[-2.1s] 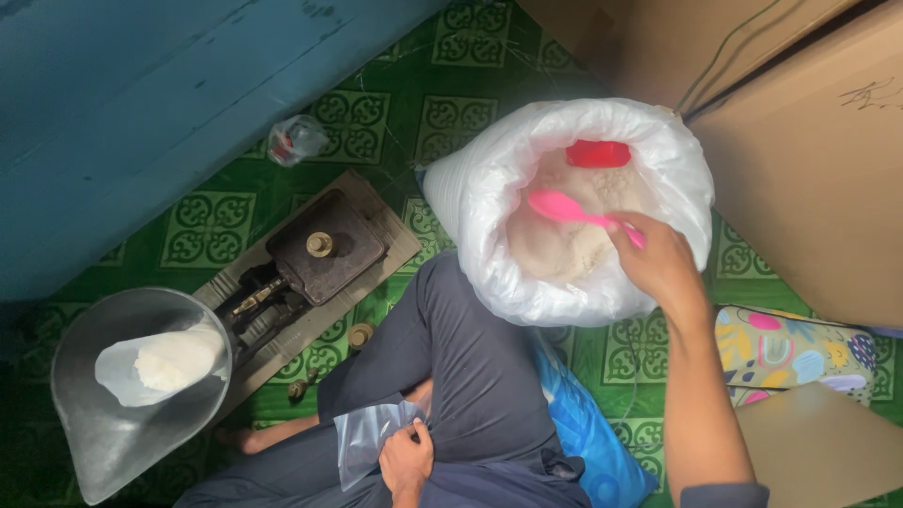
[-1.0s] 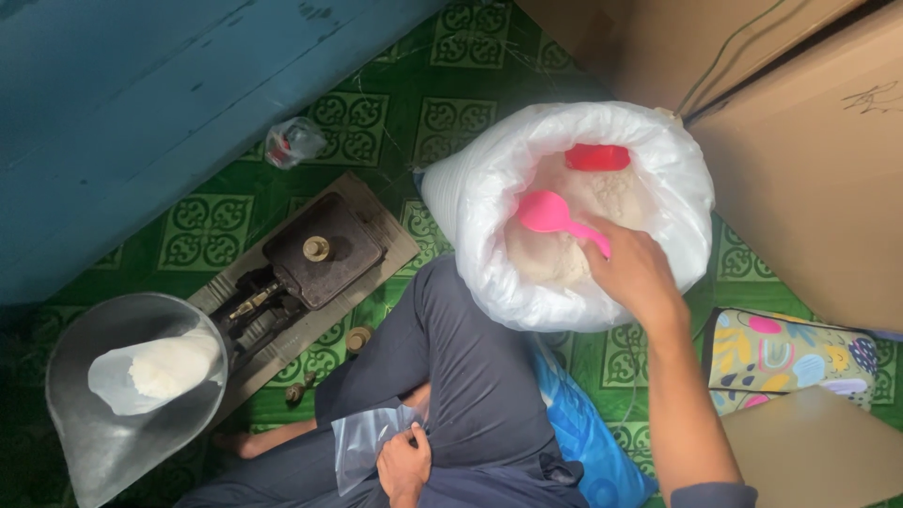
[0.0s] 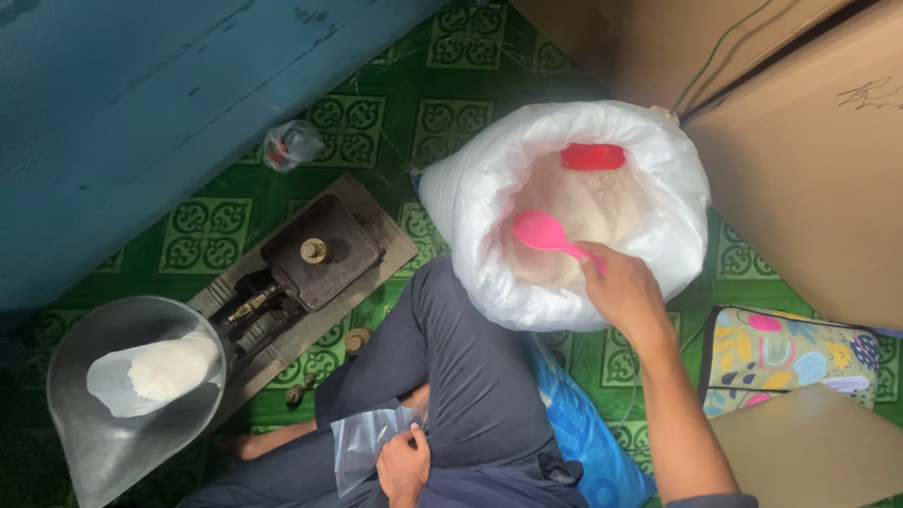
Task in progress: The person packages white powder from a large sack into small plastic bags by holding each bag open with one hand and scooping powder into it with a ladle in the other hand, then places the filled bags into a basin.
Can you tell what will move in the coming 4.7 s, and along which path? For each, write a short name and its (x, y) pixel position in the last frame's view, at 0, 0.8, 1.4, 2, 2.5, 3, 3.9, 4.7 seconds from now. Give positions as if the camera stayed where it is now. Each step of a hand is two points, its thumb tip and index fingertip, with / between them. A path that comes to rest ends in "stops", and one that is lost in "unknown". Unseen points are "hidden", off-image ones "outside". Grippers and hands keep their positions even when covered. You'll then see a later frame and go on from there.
pink plastic ladle: (556, 240) (557, 244) (593, 253) (576, 262) (593, 254) (587, 256) (556, 262) (199, 376)
right hand: (590, 262)/(576, 243) (572, 256)/(569, 246) (613, 288)/(621, 267) (605, 292)/(606, 275) (611, 290)/(622, 271) (611, 289)/(617, 272) (593, 296)/(603, 273) (239, 386)/(232, 349)

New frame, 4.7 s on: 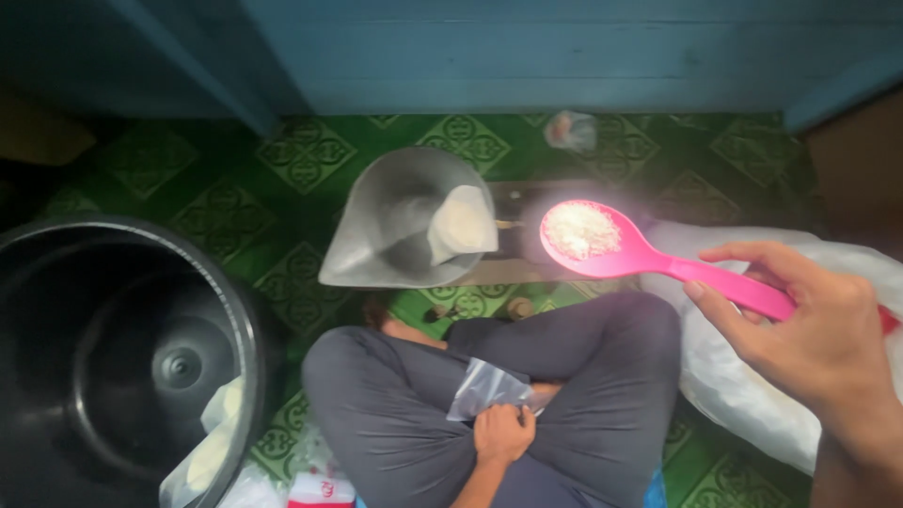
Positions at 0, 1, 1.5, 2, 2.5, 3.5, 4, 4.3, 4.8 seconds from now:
pink plastic ladle: (642, 257) (513, 218) stops
right hand: (693, 287)/(710, 258) (544, 233)/(547, 212) (536, 232)/(539, 212) stops

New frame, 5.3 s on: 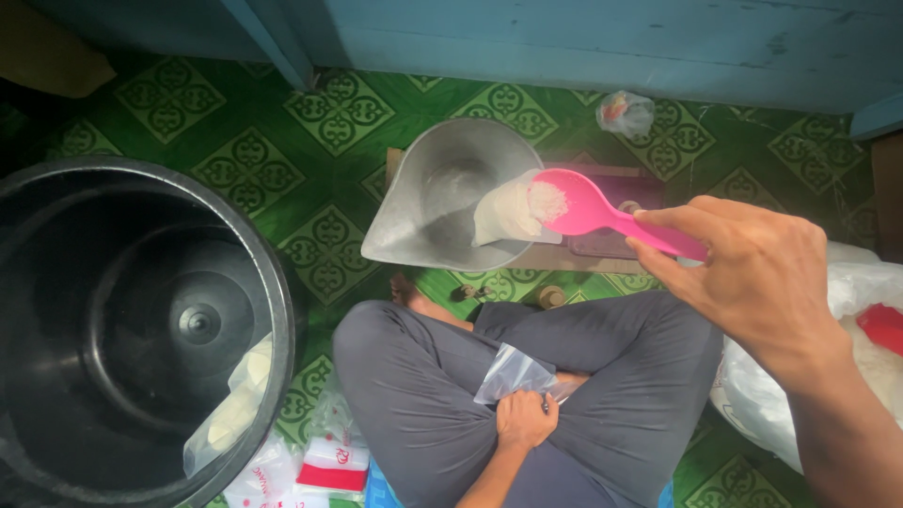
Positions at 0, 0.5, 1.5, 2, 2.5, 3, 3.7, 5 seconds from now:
pink plastic ladle: (607, 214) (607, 215) (631, 222) (795, 280) outside (880, 399) outside outside
left hand: (549, 395)/(536, 414) (549, 396)/(536, 413) (549, 395)/(537, 414) (553, 398)/(541, 411) (563, 402)/(547, 417) stops
right hand: (633, 234)/(642, 219) (635, 238)/(640, 221) (667, 243)/(679, 223) (837, 325)/(865, 308) outside (884, 433)/(873, 416) outside outside

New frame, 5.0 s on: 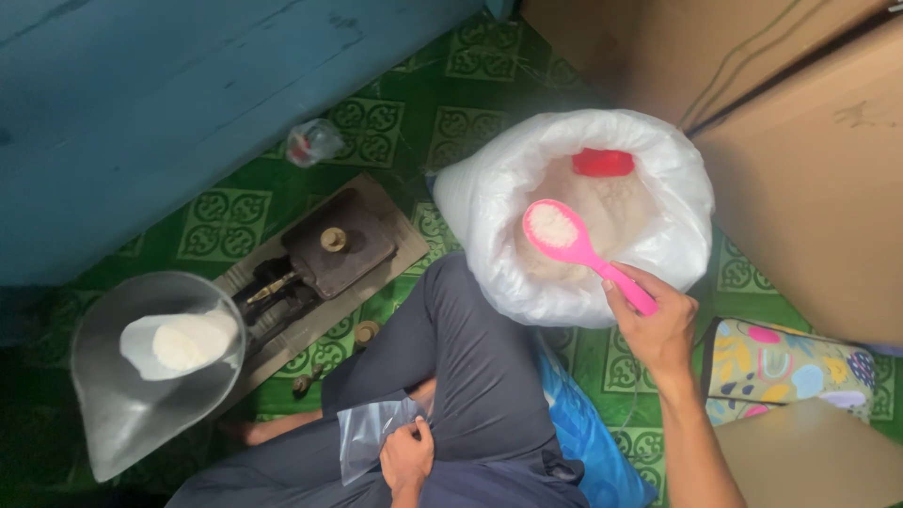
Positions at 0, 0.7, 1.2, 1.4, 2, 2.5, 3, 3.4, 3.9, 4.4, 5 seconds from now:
pink plastic ladle: (583, 253) (367, 289) (185, 340) (145, 361) (119, 370) (108, 380) stops
right hand: (610, 283)/(616, 264) (410, 305)/(412, 280) (224, 349)/(213, 322) (183, 367)/(171, 347) (150, 373)/(140, 358) (137, 384)/(133, 372) stops

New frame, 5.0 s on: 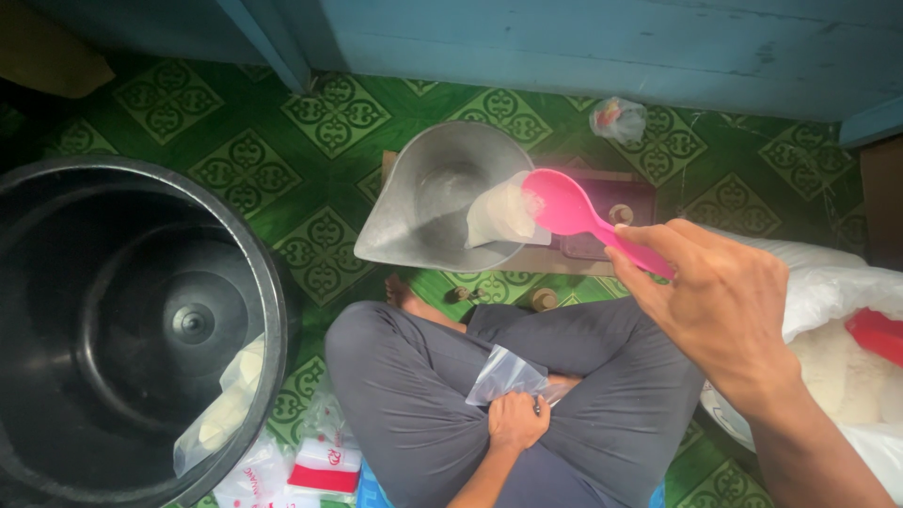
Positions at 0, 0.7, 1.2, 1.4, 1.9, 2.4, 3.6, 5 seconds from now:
pink plastic ladle: (591, 220) (605, 221) (737, 275) (830, 328) outside outside outside outside
left hand: (540, 397)/(527, 417) (541, 397)/(528, 415) (543, 398)/(531, 415) (547, 402)/(535, 416) (557, 405)/(542, 419) (562, 407)/(547, 426) (561, 408)/(545, 422) (555, 406)/(541, 421)
right hand: (616, 242)/(626, 233) (633, 246)/(649, 229) (778, 315)/(800, 300) (870, 377)/(888, 367) outside outside outside outside

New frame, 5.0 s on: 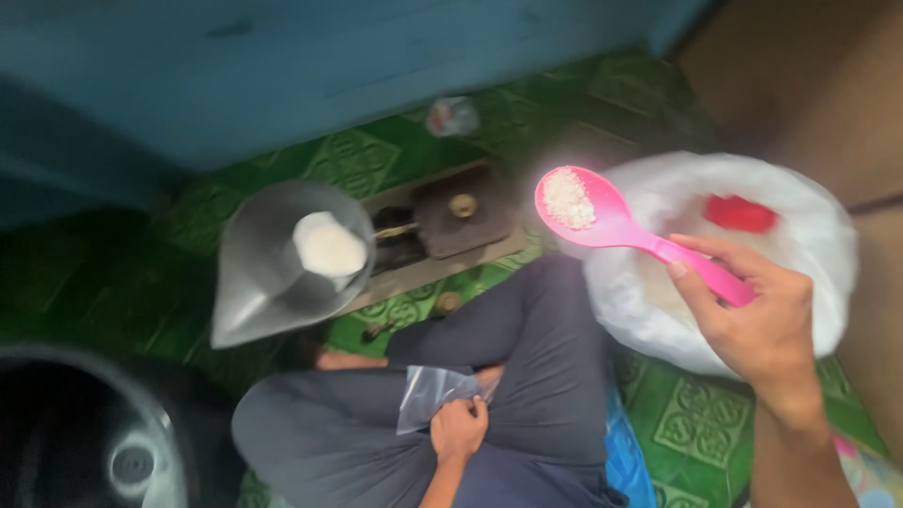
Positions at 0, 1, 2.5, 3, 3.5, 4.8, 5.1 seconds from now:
pink plastic ladle: (631, 233) (341, 246) (331, 254) (329, 252) (330, 252) (325, 251) (323, 252)
right hand: (672, 263)/(677, 241) (373, 264)/(372, 244) (358, 268)/(357, 252) (353, 267)/(355, 253) (358, 265)/(355, 250) (350, 265)/(352, 250) (346, 266)/(348, 252)

